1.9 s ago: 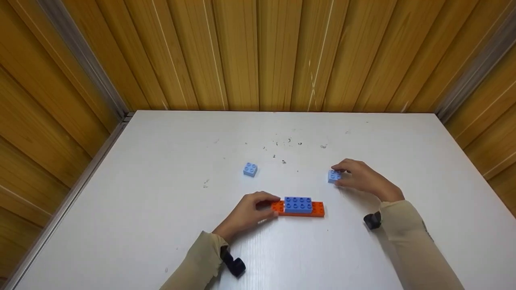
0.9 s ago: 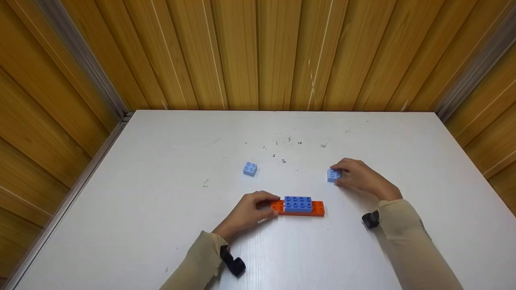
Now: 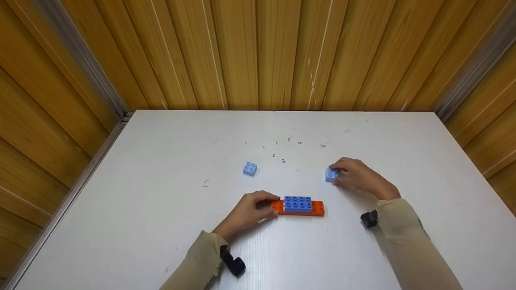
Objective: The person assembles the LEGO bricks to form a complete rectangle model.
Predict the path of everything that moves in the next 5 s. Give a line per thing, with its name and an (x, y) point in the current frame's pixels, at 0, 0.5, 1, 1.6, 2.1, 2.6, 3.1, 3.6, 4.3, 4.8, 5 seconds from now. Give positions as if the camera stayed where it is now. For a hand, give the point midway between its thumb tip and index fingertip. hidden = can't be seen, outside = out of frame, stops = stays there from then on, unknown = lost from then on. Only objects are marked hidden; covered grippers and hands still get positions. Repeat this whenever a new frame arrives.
light blue square LEGO brick: (331, 175) (329, 175) (326, 177) (323, 180) (322, 185) (320, 189) (319, 193) (319, 197) (318, 201) stops
right hand: (336, 177) (334, 178) (332, 179) (328, 185) (325, 189) (323, 194) (324, 198) (324, 202) (323, 206) stops

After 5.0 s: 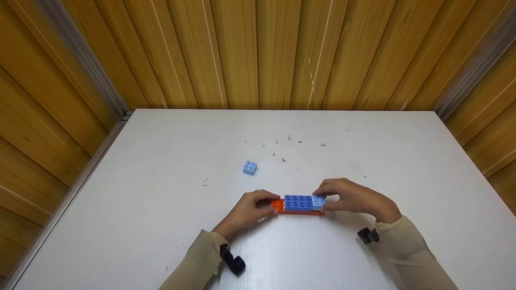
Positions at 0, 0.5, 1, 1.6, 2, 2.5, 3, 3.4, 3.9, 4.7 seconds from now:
left hand: (283, 207) (283, 208) (283, 207) (283, 207) (283, 207) (283, 207) (282, 207) (281, 205) (281, 204) (270, 187)

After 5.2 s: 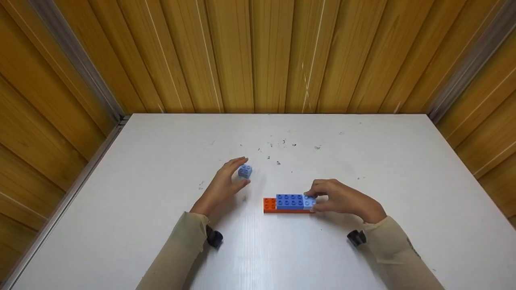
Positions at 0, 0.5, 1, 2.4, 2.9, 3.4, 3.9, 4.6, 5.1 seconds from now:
light blue square LEGO brick: (245, 171) (245, 171) (245, 170) (247, 176) (252, 178) (256, 183) (260, 188) (266, 194) (267, 196)
left hand: (253, 173) (249, 171) (251, 173) (252, 179) (257, 181) (260, 186) (264, 190) (269, 197) (270, 198)

